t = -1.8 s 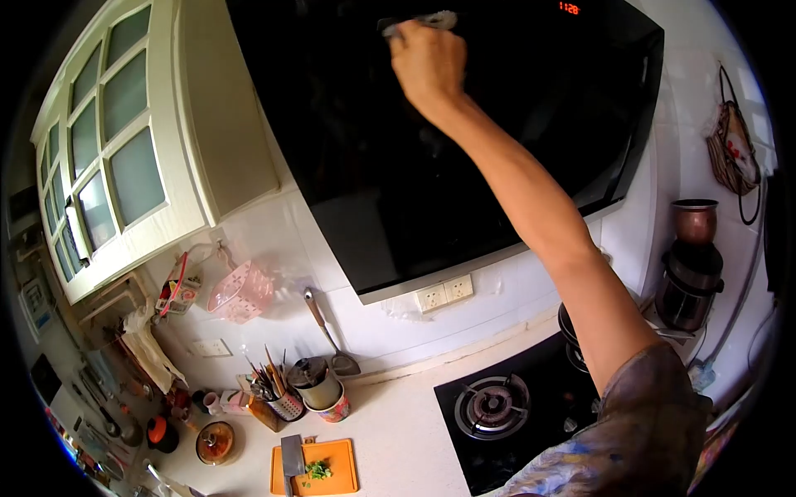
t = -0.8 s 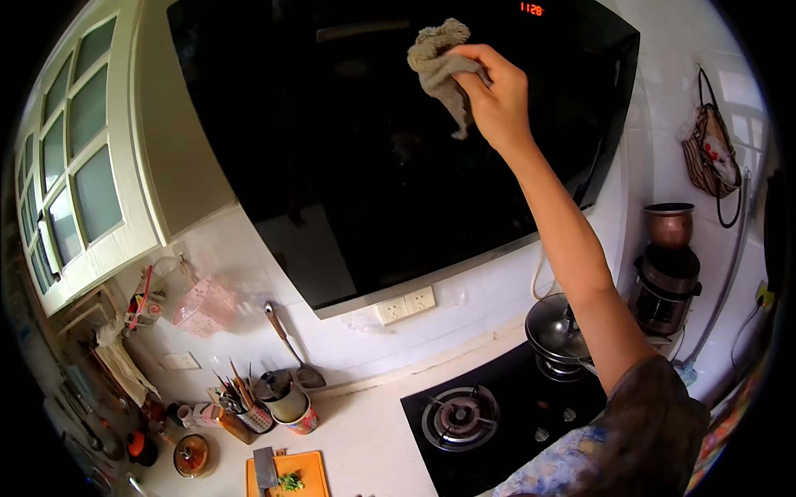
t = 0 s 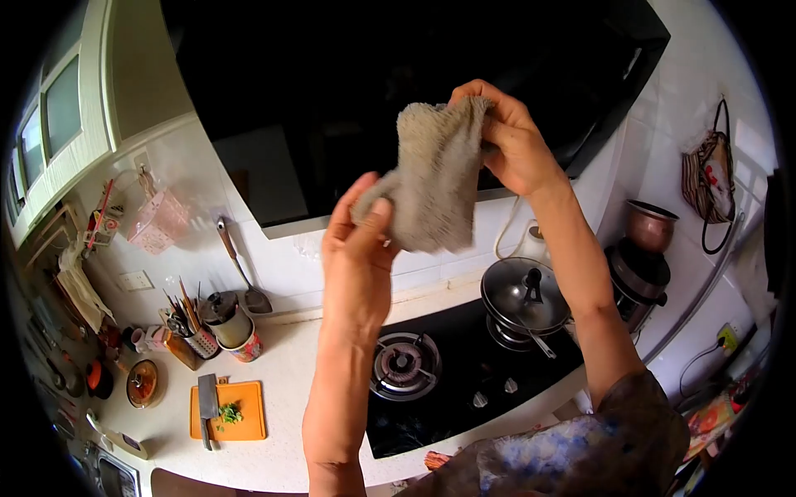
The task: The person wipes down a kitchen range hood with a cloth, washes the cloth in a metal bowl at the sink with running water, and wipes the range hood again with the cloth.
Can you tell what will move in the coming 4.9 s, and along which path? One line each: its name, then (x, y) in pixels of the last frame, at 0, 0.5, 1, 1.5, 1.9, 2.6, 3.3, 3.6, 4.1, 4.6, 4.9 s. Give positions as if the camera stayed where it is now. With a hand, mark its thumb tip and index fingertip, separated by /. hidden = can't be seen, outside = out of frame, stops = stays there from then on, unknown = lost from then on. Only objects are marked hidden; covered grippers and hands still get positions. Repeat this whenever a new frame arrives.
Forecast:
gray cleaning cloth: (435, 176) (429, 173) (436, 202) (439, 186) (438, 69) outside outside outside (412, 1) (604, 286) (611, 341)
left hand: (384, 203)/(376, 176) (407, 207)/(406, 193) (425, 189)/(429, 179) (407, 161)/(432, 147) (315, 213)/(329, 196) (249, 416)/(248, 409) unknown
right hand: (467, 114)/(452, 105) (459, 147)/(450, 133) (486, 170)/(464, 127) (457, 196)/(438, 139) (444, 35)/(448, 23) outside unknown

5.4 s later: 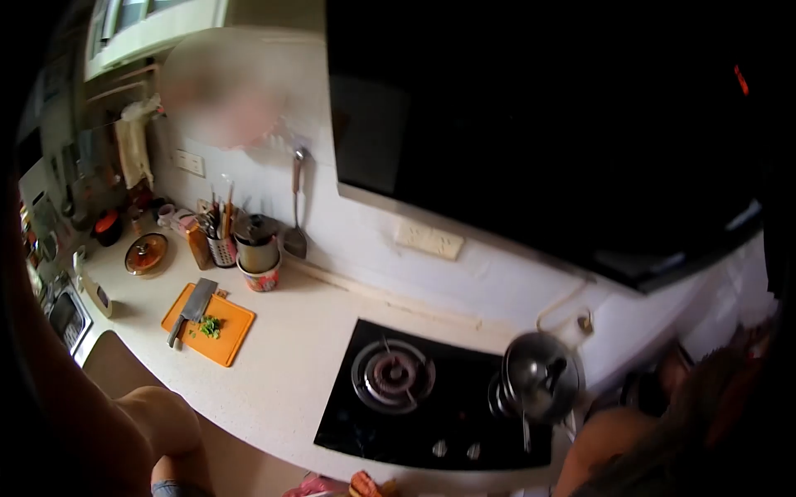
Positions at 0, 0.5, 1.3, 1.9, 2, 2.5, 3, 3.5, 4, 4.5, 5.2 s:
gray cleaning cloth: (703, 416) (675, 451) (575, 42) (724, 89) (746, 119) hidden hidden (199, 376) hidden hidden hidden
right hand: (609, 442)/(634, 428) (642, 443)/(688, 420) (581, 78)/outside (726, 119)/(720, 94) (744, 150)/(745, 118) unknown

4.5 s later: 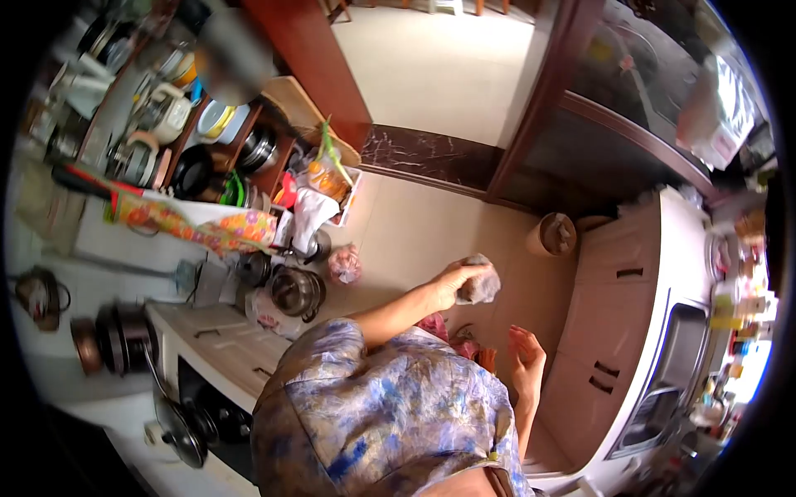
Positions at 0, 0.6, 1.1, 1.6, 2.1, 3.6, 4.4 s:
gray cleaning cloth: (478, 281) (329, 262) (251, 293) (259, 264) (270, 250) (266, 269) (525, 245)
stainless steel bowl: (257, 149) (257, 149) (257, 149) (257, 149) hidden (366, 174) (655, 317)
left hand: (488, 265)/(490, 268) (298, 254)/(319, 245) (239, 292)/(246, 300) (253, 264)/(259, 262) (267, 253)/(267, 249) (266, 267)/(266, 273) (530, 235)/(519, 237)
right hand: (511, 344)/(511, 335) (435, 228)/(432, 225) (291, 161)/(294, 166) (264, 137)/(263, 141) (252, 132)/(253, 134) (382, 173)/(384, 173) (649, 357)/(654, 354)

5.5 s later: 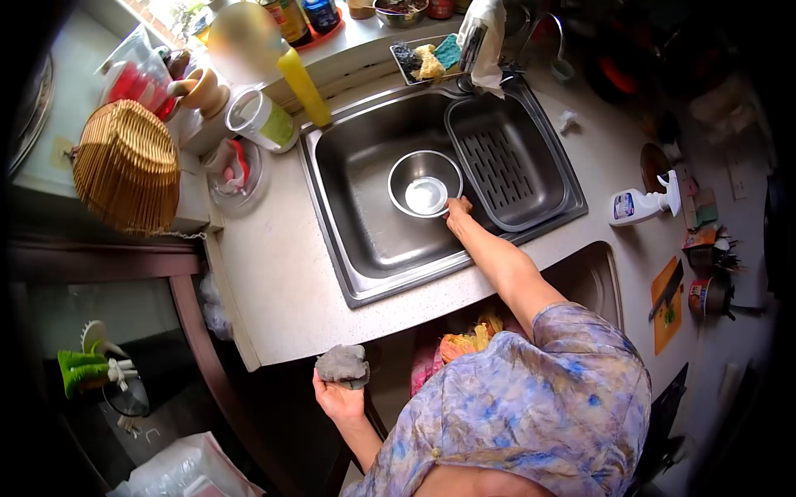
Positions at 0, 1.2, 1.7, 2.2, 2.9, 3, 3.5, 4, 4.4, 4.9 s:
gray cleaning cloth: (342, 365) (419, 203) (417, 191) (444, 175) (436, 174) (437, 184) (420, 199) (419, 199) (425, 196) (426, 189)
left hand: (315, 369)/(325, 353) (393, 198)/(409, 188) (394, 185)/(407, 176) (422, 175)/(427, 169) (424, 188)/(416, 187) (416, 186)/(410, 183) (414, 194)/(410, 191) (411, 200)/(406, 197) (415, 198)/(409, 194) (410, 182)/(398, 186)
right hand: (443, 202)/(451, 196) (507, 82)/(505, 80) (508, 88)/(506, 85) (455, 174)/(446, 159) (463, 166)/(461, 159) (464, 168)/(461, 160) (508, 116)/(508, 109) (515, 96)/(512, 95) (516, 94)/(516, 96) (514, 90)/(514, 93)

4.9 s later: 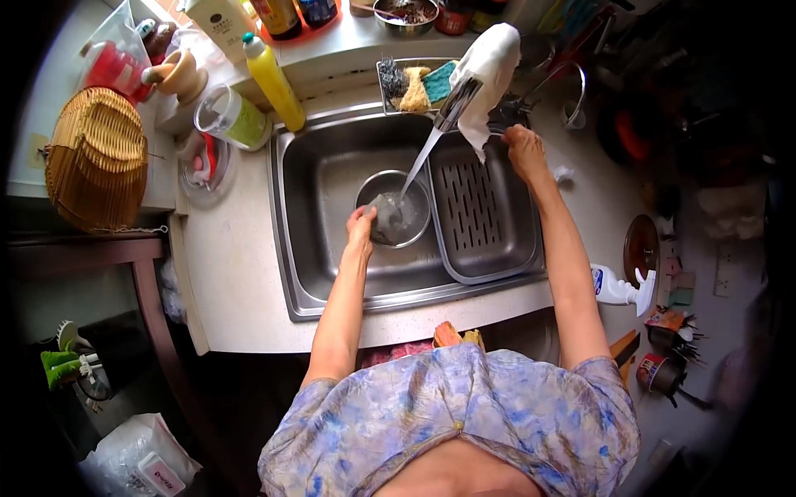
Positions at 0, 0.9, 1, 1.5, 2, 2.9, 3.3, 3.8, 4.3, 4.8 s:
gray cleaning cloth: (389, 216) (379, 213) (376, 215) (379, 210) (422, 216) (499, 221) (481, 211) stops
stainless steel bowl: (393, 209) (383, 211) (380, 213) (378, 207) (418, 208) (491, 213) (478, 210) stops
left hand: (374, 207)/(363, 206) (357, 229)/(358, 224) (354, 230)/(355, 225) (345, 231)/(346, 225) (381, 238)/(380, 235) (473, 241)/(468, 233) (467, 242)/(460, 235) (480, 234)/(467, 227) (473, 202)/(470, 206) (471, 197)/(466, 197)
right hand: (509, 136)/(508, 139) (511, 138)/(507, 136) (512, 138)/(506, 136) (514, 138)/(507, 133) (515, 129)/(509, 127) (540, 208)/(537, 207) (490, 215)/(496, 203) (490, 218)/(491, 205) (500, 222)/(504, 214) (487, 230)/(499, 215)

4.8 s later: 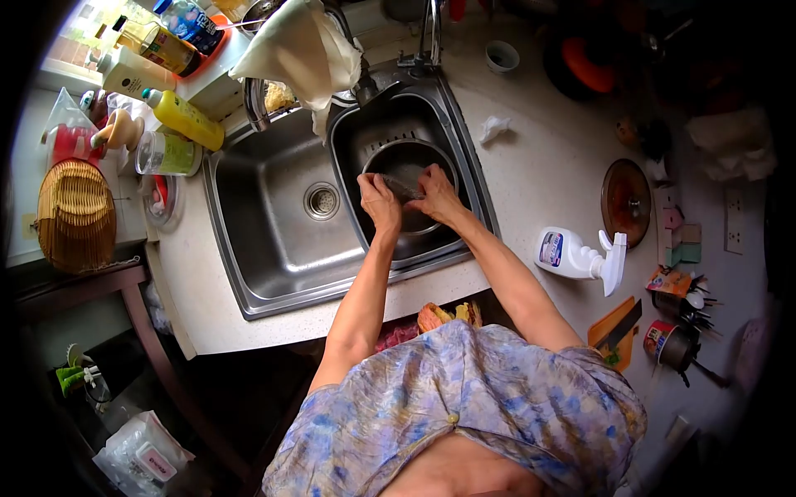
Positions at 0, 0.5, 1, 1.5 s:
left hand: (378, 175)/(375, 176) (380, 173)/(393, 177) (384, 170)/(405, 171) (373, 177)/(385, 174)
right hand: (411, 206)/(422, 187) (409, 194)/(404, 179) (402, 173)/(408, 166) (411, 182)/(420, 168)

